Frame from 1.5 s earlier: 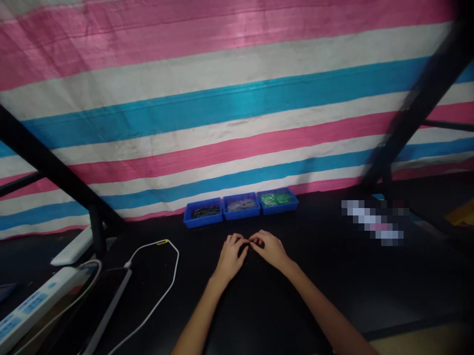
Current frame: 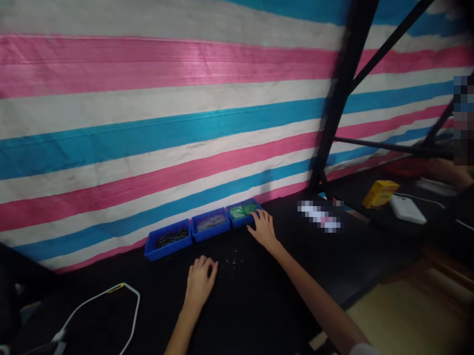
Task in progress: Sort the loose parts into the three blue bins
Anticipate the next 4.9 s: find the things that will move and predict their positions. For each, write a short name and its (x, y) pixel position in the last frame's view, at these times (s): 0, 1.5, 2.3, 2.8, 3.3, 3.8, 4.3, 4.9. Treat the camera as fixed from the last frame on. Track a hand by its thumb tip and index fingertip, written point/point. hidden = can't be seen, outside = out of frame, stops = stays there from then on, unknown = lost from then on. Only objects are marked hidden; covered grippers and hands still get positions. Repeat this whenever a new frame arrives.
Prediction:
blue plastic bin: (244, 213) (258, 246) (260, 240) (257, 240) (271, 222) (268, 211) (257, 212) (246, 212)
bunch of green packets: (242, 211) (258, 248) (253, 251) (249, 253) (264, 258) stops
left hand: (216, 263)/(215, 271) (256, 266)/(254, 244) (256, 268)/(247, 243) (250, 266)/(245, 244) (246, 261)/(241, 241) (250, 264)/(249, 246) (253, 269)/(255, 250) (250, 268)/(245, 245)
right hand: (250, 225)/(251, 213) (273, 267)/(278, 247) (267, 267)/(279, 245) (270, 265)/(277, 242) (284, 244)/(290, 224) (284, 212)/(283, 210) unknown

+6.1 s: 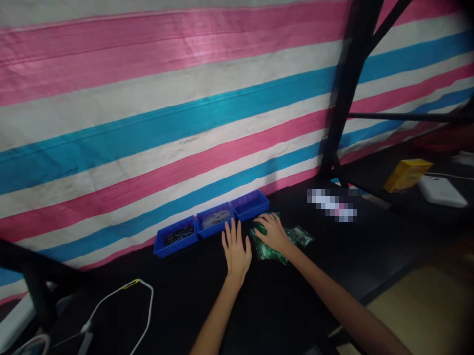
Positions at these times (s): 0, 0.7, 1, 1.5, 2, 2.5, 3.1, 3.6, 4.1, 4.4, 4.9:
blue plastic bin: (215, 220) (221, 246) (222, 251) (229, 245) (236, 240) (233, 240) (232, 241) (242, 226) (243, 237) (216, 228) (218, 219)
bunch of clear packets: (215, 218) (221, 245) (226, 250) (232, 243) (235, 252) (238, 275) (238, 274) (239, 266) (235, 268) stops
left hand: (246, 238)/(242, 221) (240, 255)/(236, 245) (227, 252)/(220, 238) (235, 252)/(225, 233) (235, 255)/(226, 238) (232, 253)/(225, 239) (223, 249)/(224, 241) (225, 249)/(224, 239) (243, 264)/(243, 245) (227, 241)/(229, 230) (225, 225)/(228, 219)
right hand: (256, 227)/(253, 221) (257, 227)/(254, 222) (245, 239)/(243, 231) (244, 241)/(243, 234) (241, 254)/(241, 226) (241, 261)/(236, 234) (244, 262)/(236, 238) (250, 243)/(249, 221) (259, 223)/(255, 214) (262, 218)/(255, 211) (263, 218)/(258, 215)

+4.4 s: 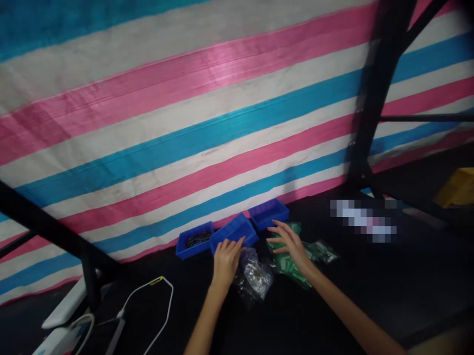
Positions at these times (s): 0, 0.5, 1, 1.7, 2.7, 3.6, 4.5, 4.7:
blue plastic bin: (195, 241) (195, 241) (195, 241) (195, 241) (192, 283) (220, 275) (209, 282) (213, 273)
bunch of metal nails: (197, 239) (197, 239) (197, 239) (197, 239) (195, 280) (220, 281) hidden hidden
left hand: (243, 249)/(246, 237) (242, 232)/(245, 226) (228, 242)/(225, 230) (226, 243)/(235, 231) (209, 300)/(209, 304) (219, 279)/(215, 262) unknown
right hand: (279, 228)/(273, 220) (281, 228)/(276, 224) (281, 225)/(283, 212) (274, 227)/(279, 214) (228, 311)/(224, 294) (219, 317)/(223, 280) (218, 313)/(211, 289) (221, 307)/(214, 285)

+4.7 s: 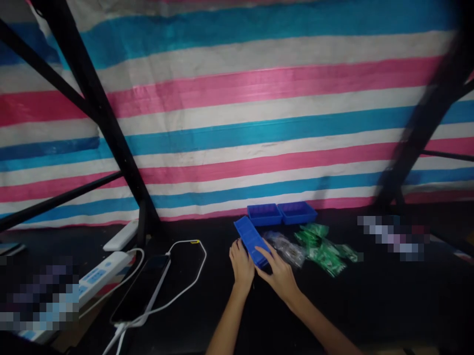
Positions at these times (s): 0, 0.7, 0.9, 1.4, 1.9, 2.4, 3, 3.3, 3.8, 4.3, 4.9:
blue plastic bin: (252, 241) (255, 239) (236, 223) (234, 216) stops
small green packet: hidden hidden hidden hidden (316, 227) (318, 225) (319, 221) (296, 225) (279, 235) (281, 228) (294, 210)
left hand: (250, 248)/(245, 240) (249, 252)/(258, 245) (235, 236)/(243, 232) (234, 224)/(238, 223) (236, 220)/(240, 218) (283, 219)/(287, 213) (294, 213)/(297, 211) (302, 224)/(300, 227) (281, 237)/(277, 232) (267, 230)/(263, 222) (266, 229)/(259, 220)
right hand: (261, 265)/(256, 247) (271, 240)/(272, 220) (279, 228)/(279, 211) (314, 226)/(318, 221) (313, 226)/(317, 223) (325, 216)/(324, 221) (322, 212)/(319, 217) (303, 223)/(300, 223) (288, 238)/(285, 234) (291, 223)/(288, 223) (302, 205)/(302, 202)

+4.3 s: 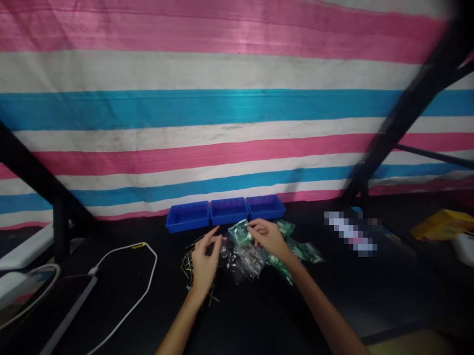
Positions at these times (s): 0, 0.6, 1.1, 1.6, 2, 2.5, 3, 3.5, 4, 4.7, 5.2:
small green packet: (240, 233) (260, 208) (260, 210) (260, 210) (260, 210) (260, 210) (260, 210) hidden hidden hidden hidden
small green packet: hidden hidden (282, 225) (280, 224) (268, 220) (240, 243) (245, 230) (266, 215) (259, 208) stops
small green packet: hidden hidden hidden hidden hidden hidden hidden hidden (280, 226) (278, 224) (242, 241)
left hand: (221, 239)/(218, 228) (219, 238)/(213, 226) (226, 243)/(226, 234) (225, 244)/(228, 237) (232, 245)/(231, 236) (232, 246)/(234, 242) (229, 243)/(234, 241) (231, 246)/(236, 243) (233, 247)/(239, 245) (235, 247)/(238, 245) (241, 251)/(239, 245)
right hand: (250, 229)/(249, 227) (269, 203)/(269, 199) (278, 226)/(285, 217) (276, 222)/(279, 221) (263, 221)/(266, 217) (246, 244)/(246, 245) (253, 227)/(252, 230) (276, 214)/(273, 213) (277, 226)/(283, 218) (278, 221)/(279, 218) (246, 245)/(242, 237)

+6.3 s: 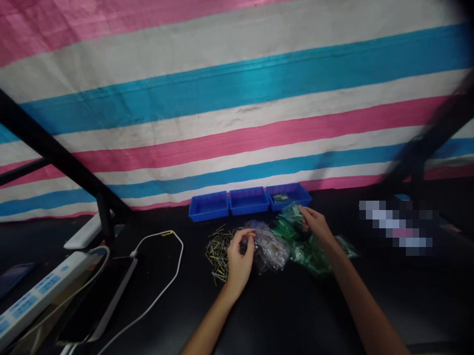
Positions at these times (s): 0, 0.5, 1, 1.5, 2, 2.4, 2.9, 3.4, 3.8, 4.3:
small green packet: (293, 214) (282, 198) stops
small green packet: hidden hidden (304, 217) (271, 232) (265, 238) (261, 231) (300, 208) (290, 194) stops
left hand: (251, 238)/(255, 233) (255, 239)/(259, 235) (257, 238)/(260, 236) (267, 244)/(262, 235) (259, 243)/(263, 242) (257, 240)/(257, 236) (253, 239)/(254, 231) (255, 240)/(255, 231) (261, 245)/(264, 237) (256, 243)/(260, 236)
right hand: (299, 207)/(298, 213) (302, 211)/(302, 205) (300, 221)/(304, 211) (274, 225)/(271, 220) (269, 241)/(268, 240) (270, 233)/(268, 228) (309, 205)/(311, 212) (299, 210)/(298, 207) (303, 207)/(300, 200) (298, 190)/(293, 187)

